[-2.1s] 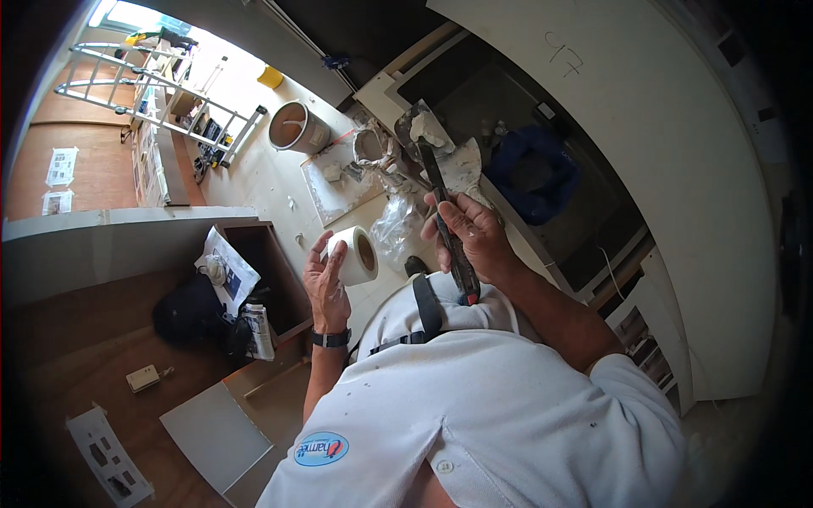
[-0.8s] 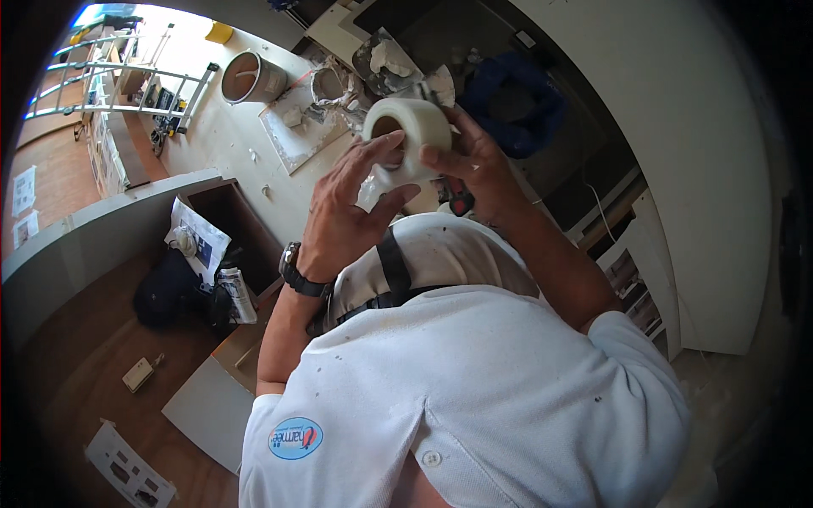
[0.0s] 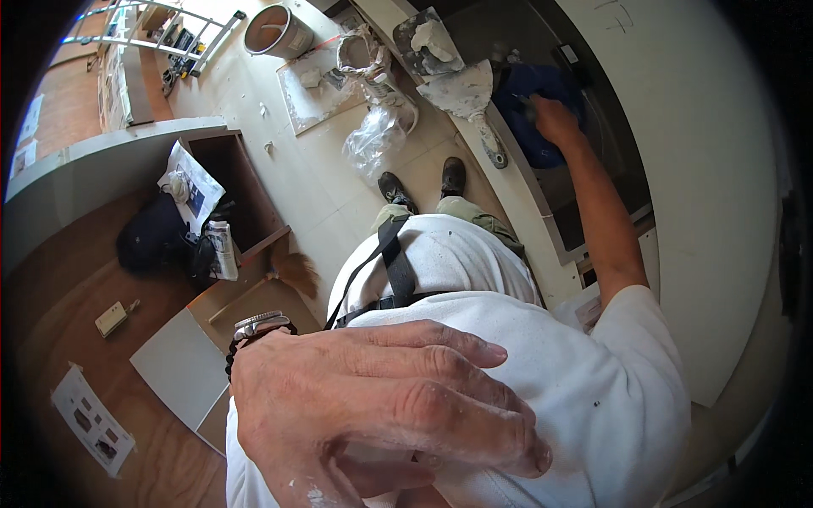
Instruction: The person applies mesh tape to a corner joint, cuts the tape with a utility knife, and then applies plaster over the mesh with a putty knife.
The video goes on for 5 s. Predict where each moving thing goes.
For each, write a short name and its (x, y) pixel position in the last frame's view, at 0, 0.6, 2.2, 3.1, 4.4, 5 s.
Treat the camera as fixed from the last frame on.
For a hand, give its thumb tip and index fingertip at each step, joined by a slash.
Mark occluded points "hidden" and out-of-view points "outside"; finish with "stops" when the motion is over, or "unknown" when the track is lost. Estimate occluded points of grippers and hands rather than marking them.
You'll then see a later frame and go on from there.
rectangular metal plaster scraper: (428, 46) (428, 46) (259, 161) (161, 240) (119, 146) (108, 161)
wide putty knife with handle: (467, 103) (467, 103) (467, 98) (153, 218) (110, 173) (93, 199)
left hand: (463, 481)/outside (363, 392)/(399, 317) (252, 185)/(248, 169) (173, 254)/(166, 246) (132, 174)/(135, 166) (113, 192)/(119, 184)
right hand: (540, 116)/(530, 96) (545, 120)/(549, 103) (503, 118)/(511, 94) (196, 192)/(200, 193) (120, 143)/(127, 147) (109, 167)/(109, 164)

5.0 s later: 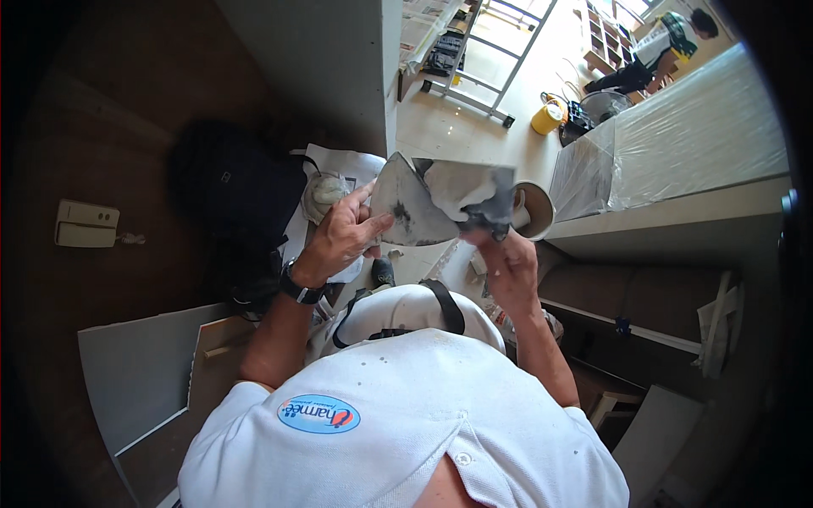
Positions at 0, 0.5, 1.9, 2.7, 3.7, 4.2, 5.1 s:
rectangular metal plaster scraper: (466, 198) (424, 212) (415, 151) outside outside outside outside
wide putty knife with handle: (404, 210) (365, 207) (298, 185) (287, 164) (289, 157) (287, 162) (292, 156)
left hand: (393, 220)/(383, 187) (348, 214)/(354, 184) (293, 198)/(293, 178) (287, 170)/(277, 161) (288, 160)/(275, 152) (287, 166)/(275, 160) (291, 159)/(278, 154)
right hand: (475, 238)/(473, 225) (451, 248)/(439, 219) (440, 137)/(429, 125) outside (404, 9)/outside (399, 1)/outside outside

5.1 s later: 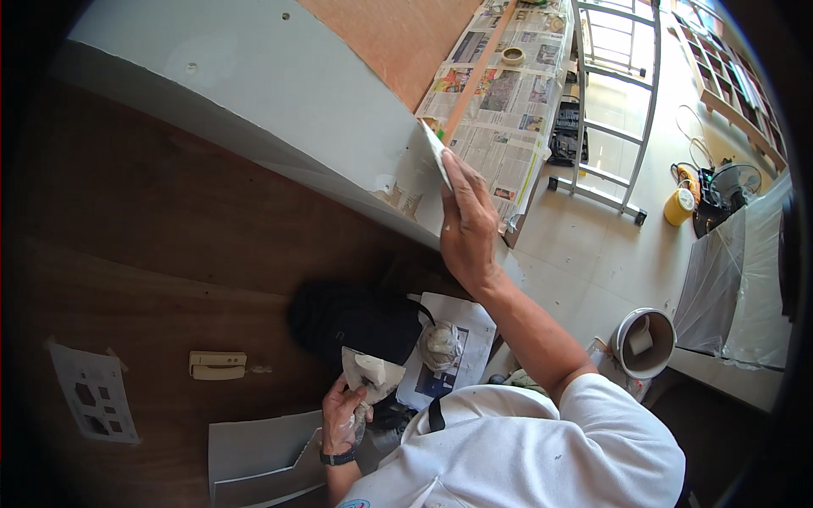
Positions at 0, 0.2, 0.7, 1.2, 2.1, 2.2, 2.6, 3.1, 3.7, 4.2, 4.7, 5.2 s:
rectangular metal plaster scraper: (437, 154) (430, 189) (423, 195) (465, 241) (433, 353) (416, 366) (399, 365) (486, 184) (443, 159) (435, 160) (454, 122) (444, 162)
wide putty knife with handle: (370, 380) (368, 382) (370, 382) (379, 366) (381, 367) (380, 371) (380, 365) (373, 343) (395, 340) (403, 345) stops
left hand: (365, 391)/(361, 372) (365, 393)/(361, 374) (366, 392)/(362, 373) (373, 379)/(370, 358) (366, 374)/(374, 349) (365, 377)/(372, 351) (366, 376)/(372, 344) (362, 352)/(367, 336) (396, 349)/(391, 331) (402, 355)/(398, 339) (404, 355)/(398, 338) (404, 351)/(396, 332)
right hand: (447, 197)/(443, 160) (442, 224)/(432, 188) (427, 232)/(413, 194) (478, 258)/(469, 235) (464, 368)/(433, 366) (446, 382)/(417, 384) (429, 400)/(406, 403) (515, 235)/(482, 260) (478, 180)/(459, 194) (470, 181)/(450, 192) (486, 146)/(466, 155) (478, 186)/(458, 197)

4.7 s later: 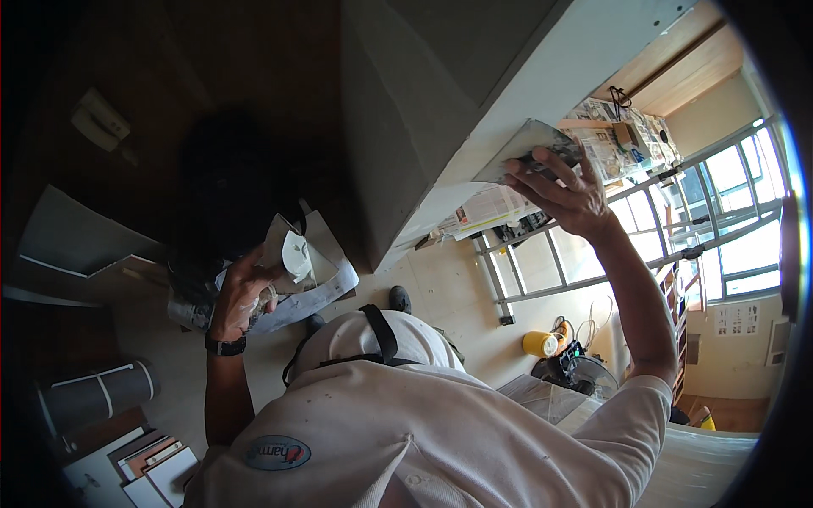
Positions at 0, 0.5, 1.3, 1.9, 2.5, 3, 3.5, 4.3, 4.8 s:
rectangular metal plaster scraper: (528, 155) (499, 172) (523, 167) (528, 208) (510, 184) (462, 174) (464, 219) (514, 168) (489, 171)
wide putty knife with handle: (287, 257) (288, 252) (285, 252) (289, 252) (278, 254) (269, 252) stops
left hand: (279, 270)/(283, 246) (284, 266)/(287, 239) (280, 264)/(282, 238) (281, 267)/(285, 244) (268, 263)/(275, 243) (260, 261)/(265, 242) stops
right hand: (522, 194)/(507, 182) (496, 214)/(479, 207) (519, 209)/(506, 196) (537, 236)/(539, 219) (494, 209)/(526, 182) (420, 213)/(454, 176) (462, 260)/(483, 227) (492, 216)/(515, 184) (449, 201)/(451, 182)

